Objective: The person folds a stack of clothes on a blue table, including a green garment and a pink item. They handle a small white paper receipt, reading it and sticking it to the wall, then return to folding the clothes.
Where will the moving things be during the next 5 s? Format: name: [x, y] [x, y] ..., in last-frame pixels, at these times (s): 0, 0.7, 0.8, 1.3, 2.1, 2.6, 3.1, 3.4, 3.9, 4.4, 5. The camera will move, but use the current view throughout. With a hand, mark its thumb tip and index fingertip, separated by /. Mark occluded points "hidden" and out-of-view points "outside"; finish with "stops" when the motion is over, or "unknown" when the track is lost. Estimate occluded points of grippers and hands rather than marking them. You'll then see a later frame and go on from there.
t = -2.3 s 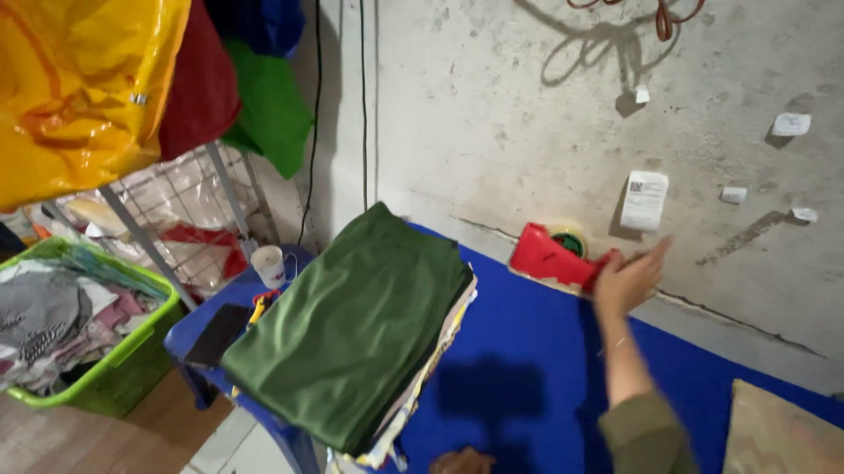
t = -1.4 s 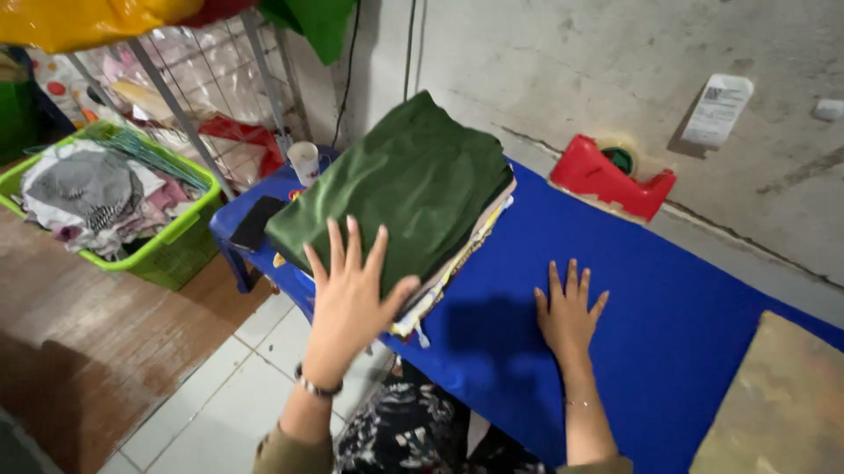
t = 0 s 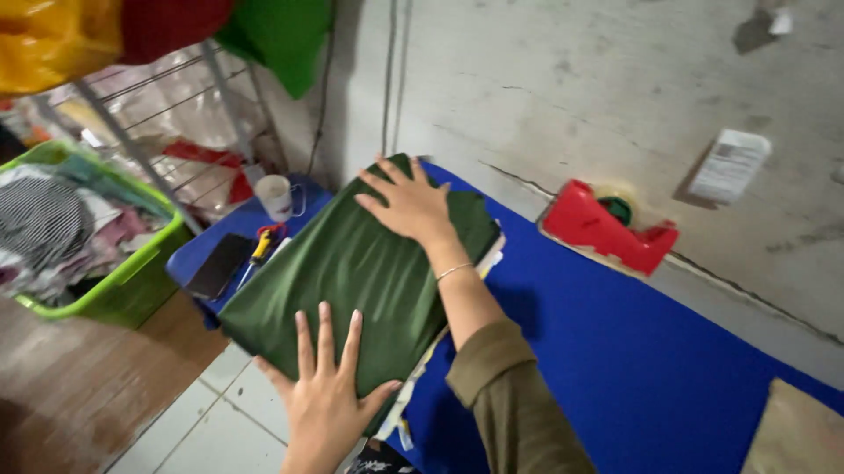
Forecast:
stack of folded clothes with green garment on top: [359, 290] [358, 285] [358, 285] [364, 282] [394, 291] [385, 297] [381, 279] [371, 268] [373, 293] [368, 292] [369, 283]
left hand: [401, 384]/[356, 312] [400, 403]/[348, 332] [401, 401]/[342, 333] [395, 406]/[322, 328] [305, 304]/[262, 282] [299, 337]/[247, 326] [307, 366]/[281, 350] [321, 378]/[289, 359] [341, 409]/[318, 377] [353, 422]/[370, 382] [335, 360]/[333, 354]
right hand: [359, 201]/[363, 172] [361, 201]/[365, 170] [362, 201]/[366, 170] [364, 201]/[366, 170] [392, 212]/[381, 174] [392, 206]/[387, 172] [345, 276]/[342, 230] [282, 415]/[263, 371] [358, 453]/[341, 421] [393, 445]/[386, 432] [357, 445]/[362, 415]

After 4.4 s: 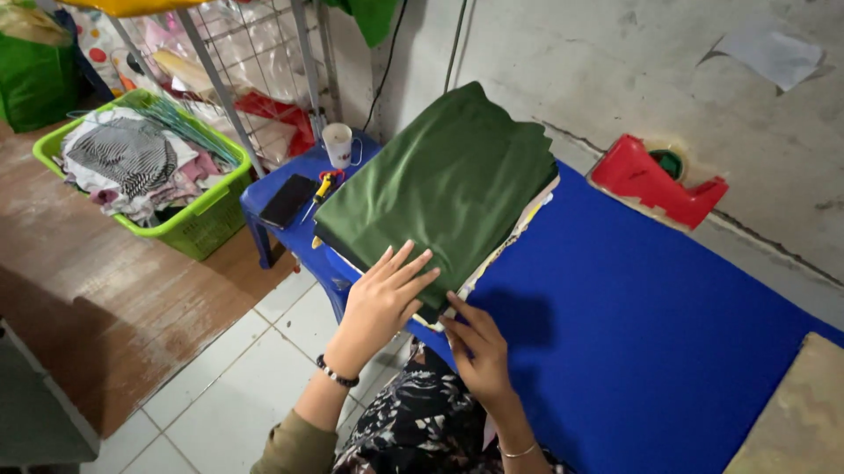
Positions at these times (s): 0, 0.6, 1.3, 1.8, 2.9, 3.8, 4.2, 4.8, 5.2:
left hand: [419, 304]/[438, 269] [403, 256]/[400, 254] [421, 315]/[426, 292] [418, 275]/[416, 261] [414, 276]/[418, 269] [414, 290]/[418, 280] [424, 309]/[422, 293] [407, 300]/[415, 291] [413, 304]/[417, 291]
right hand: [449, 333]/[444, 319] [421, 323]/[428, 297] [425, 279]/[429, 265] [423, 317]/[425, 299] [421, 332]/[426, 304] [437, 319]/[445, 313] [440, 305]/[433, 301] [440, 301]/[447, 299] [423, 308]/[423, 308]

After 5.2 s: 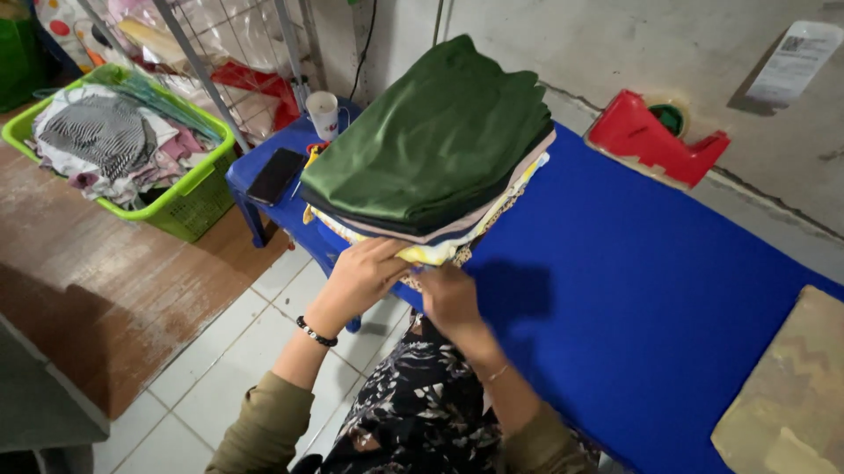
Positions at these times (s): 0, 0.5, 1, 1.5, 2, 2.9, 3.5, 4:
stack of folded clothes with green garment on top: [429, 151] [429, 150] [429, 150] [431, 150] [435, 150] [556, 191] stops
left hand: [408, 274]/[412, 261] [403, 288]/[418, 274] [407, 269]/[407, 268] [402, 294]/[422, 282] [414, 280]/[410, 274] [606, 345]/[624, 302] [601, 351]/[620, 312] [605, 352]/[626, 312]
right hand: [419, 278]/[419, 278] [415, 276]/[421, 269] [419, 299]/[423, 274] [439, 273]/[444, 276] [450, 267]/[445, 267] outside outside outside

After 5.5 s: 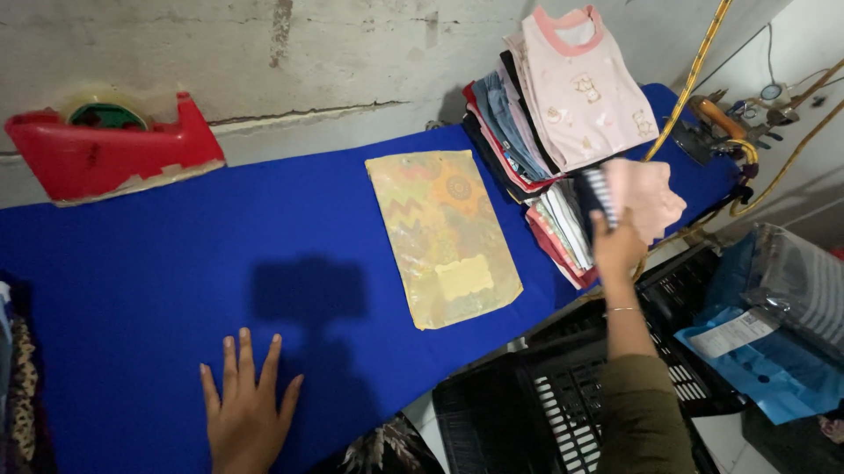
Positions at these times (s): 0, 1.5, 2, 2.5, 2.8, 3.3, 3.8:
right hand: [592, 214]/[617, 214] [573, 230]/[601, 192] [563, 236]/[579, 183] [586, 233]/[621, 217] [592, 250]/[590, 262] [602, 254]/[593, 245] [630, 236]/[608, 234]

